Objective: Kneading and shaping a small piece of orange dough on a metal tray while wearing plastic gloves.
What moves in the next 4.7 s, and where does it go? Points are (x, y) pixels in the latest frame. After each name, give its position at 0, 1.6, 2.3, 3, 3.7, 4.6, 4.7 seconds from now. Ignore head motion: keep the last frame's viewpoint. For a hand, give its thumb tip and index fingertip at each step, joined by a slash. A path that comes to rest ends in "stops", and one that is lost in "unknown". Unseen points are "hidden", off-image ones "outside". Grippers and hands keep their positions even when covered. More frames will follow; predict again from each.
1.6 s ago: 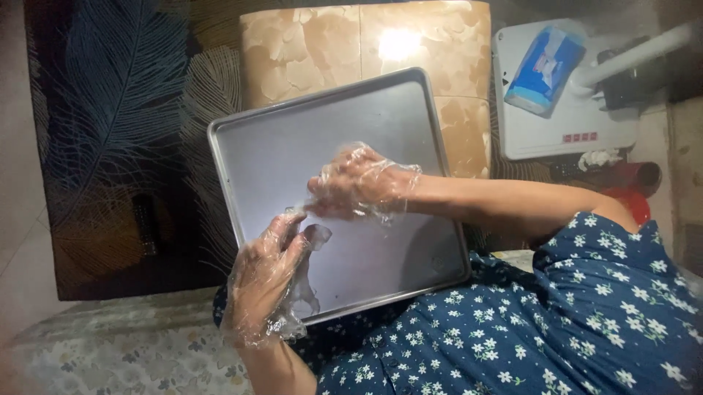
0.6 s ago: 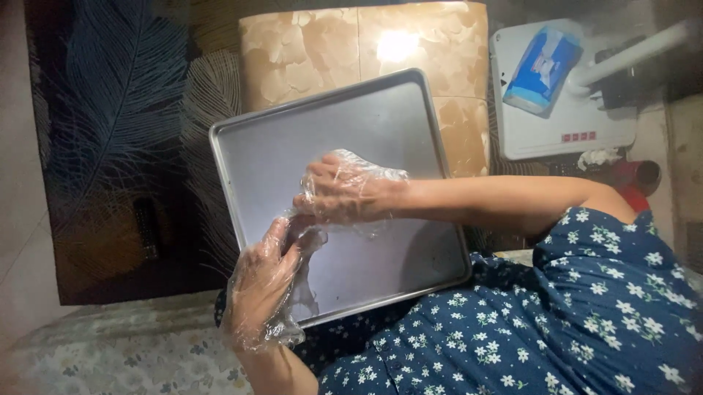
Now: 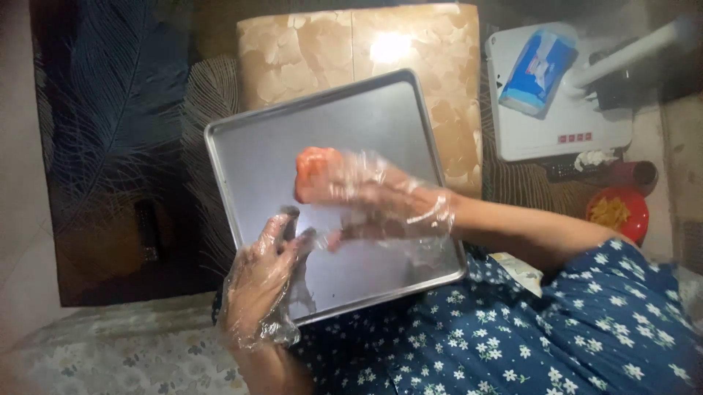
orange dough: (317, 174) (329, 207) (329, 207) (310, 181) hidden (322, 196) (333, 198)
left hand: (306, 236)/(296, 212) (391, 252)/(353, 217) (356, 253)/(391, 259) (332, 275)/(335, 259) (307, 268)/(301, 261) (327, 256)/(313, 253) (327, 258)/(308, 243)
right hand: (322, 237)/(312, 199) (316, 199)/(303, 152) (300, 249)/(269, 186) (285, 185)/(302, 183) (304, 253)/(290, 201) (334, 251)/(296, 205) (325, 244)/(306, 214)

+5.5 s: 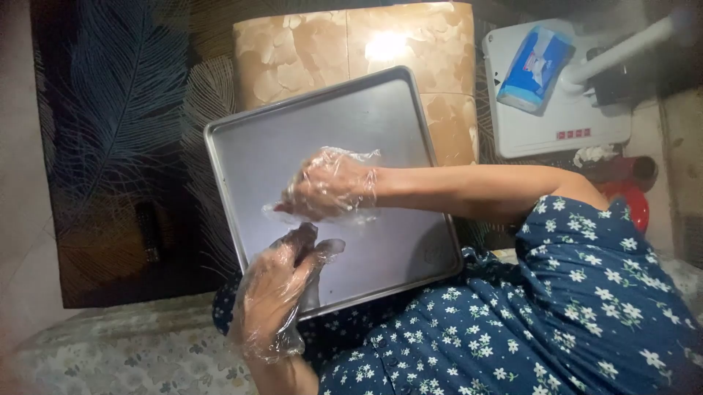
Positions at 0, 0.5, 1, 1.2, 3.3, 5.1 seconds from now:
orange dough: (321, 186) (319, 183) hidden hidden (313, 199) (322, 202)
left hand: (335, 254)/(311, 252) (331, 243)/(314, 257) (322, 249)/(286, 226) (318, 242)/(268, 200) (352, 262)/(341, 244) (337, 257)/(342, 236)
right hand: (284, 193)/(281, 183) (314, 223)/(300, 205) (309, 206)/(294, 206) (284, 213)/(301, 198) (304, 209)/(305, 201) (330, 229)/(312, 211)

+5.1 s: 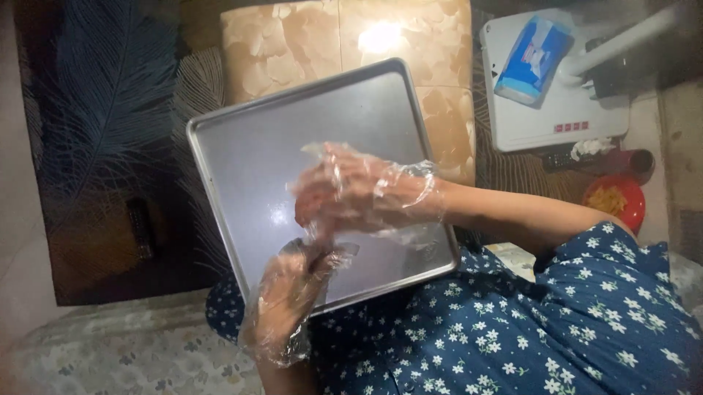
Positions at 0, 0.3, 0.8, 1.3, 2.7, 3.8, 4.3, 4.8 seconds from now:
orange dough: (312, 204) hidden hidden hidden (305, 193) hidden (304, 194) (300, 184)
left hand: (330, 259)/(335, 236) (332, 262)/(329, 248) (340, 256)/(316, 231) (342, 249)/(325, 245) (376, 239)/(368, 245) (343, 280)/(361, 273) (333, 258)/(319, 251) (331, 256)/(318, 251)
right hand: (322, 231)/(302, 213) (317, 233)/(305, 216) (291, 190)/(274, 197) (309, 220)/(288, 196) (346, 178)/(304, 116) (303, 218)/(280, 177) (285, 226)/(306, 194) (312, 218)/(282, 164)

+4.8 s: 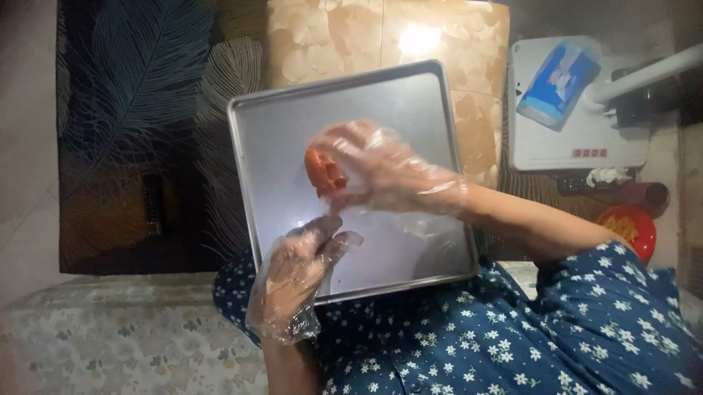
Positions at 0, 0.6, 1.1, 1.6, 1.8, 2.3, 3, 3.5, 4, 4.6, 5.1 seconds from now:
orange dough: (325, 170) (327, 179) (328, 187) (329, 181) (329, 179) (330, 173) (330, 172) (331, 172) (324, 171) (315, 170) (316, 185)
left hand: (348, 244)/(335, 238) (344, 239)/(323, 235) (338, 238)/(323, 250) (338, 235)/(314, 240) (334, 239)/(311, 246) (347, 233)/(322, 231) (333, 235)/(316, 235) (343, 239)/(322, 239) (337, 233)/(314, 241) (340, 241)/(323, 236) (392, 225)/(393, 216)
right hand: (333, 205)/(311, 148) (313, 200)/(308, 183) (335, 229)/(323, 191) (315, 210)/(308, 192) (312, 204)/(314, 189) (338, 240)/(318, 192) (315, 207)/(315, 191) (337, 228)/(322, 190) (307, 199)/(301, 182) (326, 233)/(306, 172) (347, 181)/(324, 116)

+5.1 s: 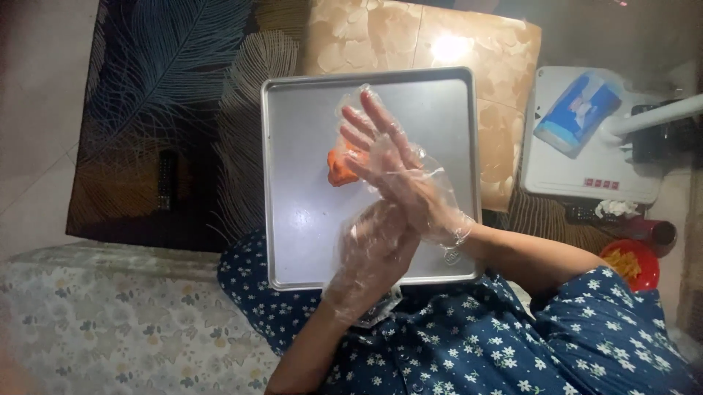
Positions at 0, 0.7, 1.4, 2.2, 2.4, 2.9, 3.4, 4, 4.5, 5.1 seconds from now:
orange dough: (345, 166) (345, 166) (345, 166) (344, 148) (348, 166) (331, 164) (349, 172) (329, 173) (357, 165) (344, 179)
left hand: (411, 213)/(414, 203) (435, 212)/(398, 179) (413, 264)/(418, 253) (352, 219)/(347, 214) (342, 216)/(341, 214) (350, 210)/(334, 211) (357, 212)/(346, 204) (358, 216)/(334, 214) (355, 215)/(345, 201) (344, 216)/(327, 213)
right hand: (381, 157)/(364, 97) (480, 100)/(434, 37) (343, 169)/(337, 123) (351, 191)/(338, 144) (355, 187)/(341, 156) (332, 169)/(334, 165) (366, 183)/(337, 163) (336, 179)/(330, 174) (381, 190)/(342, 161) (341, 195)/(333, 169)

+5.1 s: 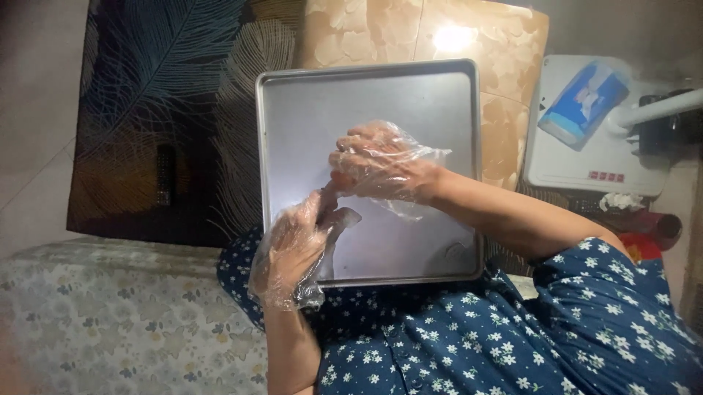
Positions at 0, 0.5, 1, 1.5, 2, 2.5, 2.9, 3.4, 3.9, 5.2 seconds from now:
orange dough: (344, 177) (354, 161) (335, 167) (341, 169) (329, 163) (360, 172) (352, 179) (362, 173) (377, 170) (341, 181)
left hand: (345, 215)/(328, 212) (337, 216)/(339, 208) (345, 213)/(332, 211) (355, 212)/(339, 214) (351, 217)/(338, 217) (367, 219)/(351, 217) (349, 213)/(337, 209) (342, 215)/(338, 206) (373, 188)/(366, 161) (309, 184)/(306, 157)
right hand: (342, 192)/(333, 166) (364, 173)/(345, 138) (339, 187)/(348, 178) (362, 216)/(325, 184) (331, 178)/(320, 159) (385, 177)/(350, 160) (355, 184)/(359, 176) (388, 194)/(372, 142) (411, 186)/(391, 143) (357, 173)/(349, 178)

